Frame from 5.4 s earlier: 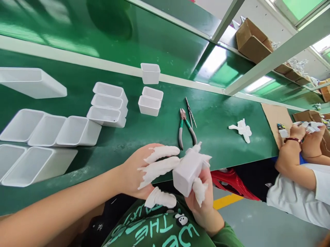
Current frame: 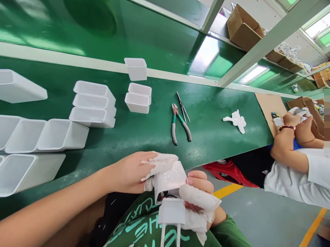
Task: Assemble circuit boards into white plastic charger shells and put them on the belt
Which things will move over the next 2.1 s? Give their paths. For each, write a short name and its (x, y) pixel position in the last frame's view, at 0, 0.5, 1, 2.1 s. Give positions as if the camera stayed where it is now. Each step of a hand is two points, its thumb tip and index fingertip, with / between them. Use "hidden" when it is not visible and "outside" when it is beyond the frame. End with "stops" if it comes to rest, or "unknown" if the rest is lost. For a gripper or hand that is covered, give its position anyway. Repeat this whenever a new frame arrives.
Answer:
white charger shell with board and plug: (170, 187) (171, 188) (168, 167) hidden
left hand: (161, 178)/(168, 174) (158, 179)/(169, 172) (167, 177)/(174, 165) (152, 177)/(161, 141)

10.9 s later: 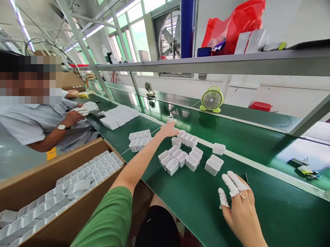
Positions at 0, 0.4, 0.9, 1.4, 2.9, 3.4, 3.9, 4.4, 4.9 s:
row of white plastic shells: (140, 144) (146, 144) (170, 126) (193, 137) (185, 140) stops
row of white plastic shells: (140, 135) (140, 135) (140, 135) (140, 135) hidden (194, 139) (190, 135) stops
white plastic charger shell: (176, 142) (176, 142) (176, 142) (176, 142) (176, 142) (176, 142) (176, 142) (176, 142) (161, 147)
right hand: (223, 193)/(223, 178) (219, 197)/(214, 186) (223, 202)/(218, 197) (228, 202)/(224, 190) (229, 202)/(225, 187) (228, 205)/(219, 191) (223, 199)/(222, 184) (221, 193)/(224, 177) (222, 193)/(225, 178)

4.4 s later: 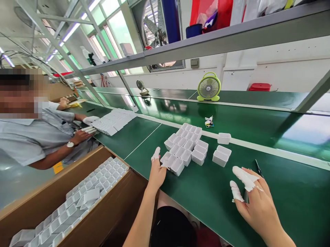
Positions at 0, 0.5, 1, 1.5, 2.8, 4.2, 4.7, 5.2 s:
white plastic charger shell: (220, 158) (220, 158) (220, 158) (220, 158) (220, 158) (220, 158) (218, 164) (232, 222)
green circuit board with plug cap: (209, 122) (209, 122) (209, 122) (209, 122) (180, 110) hidden hidden outside
left hand: (167, 157)/(161, 147) (167, 146)/(167, 143) (166, 144)/(168, 142) (162, 157)/(159, 147) (184, 108)/(183, 109) (237, 213)/(232, 183) (217, 171)/(218, 165) (232, 226)/(234, 211)
right hand: (236, 184)/(238, 169) (236, 184)/(238, 169) (234, 190)/(232, 178) (235, 190)/(231, 174) (261, 183)/(257, 167) unknown

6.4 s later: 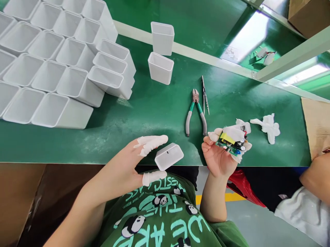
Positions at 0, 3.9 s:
white plastic charger shell: (169, 157) (174, 205)
left hand: (163, 168)/(167, 139) (175, 218)/(181, 170)

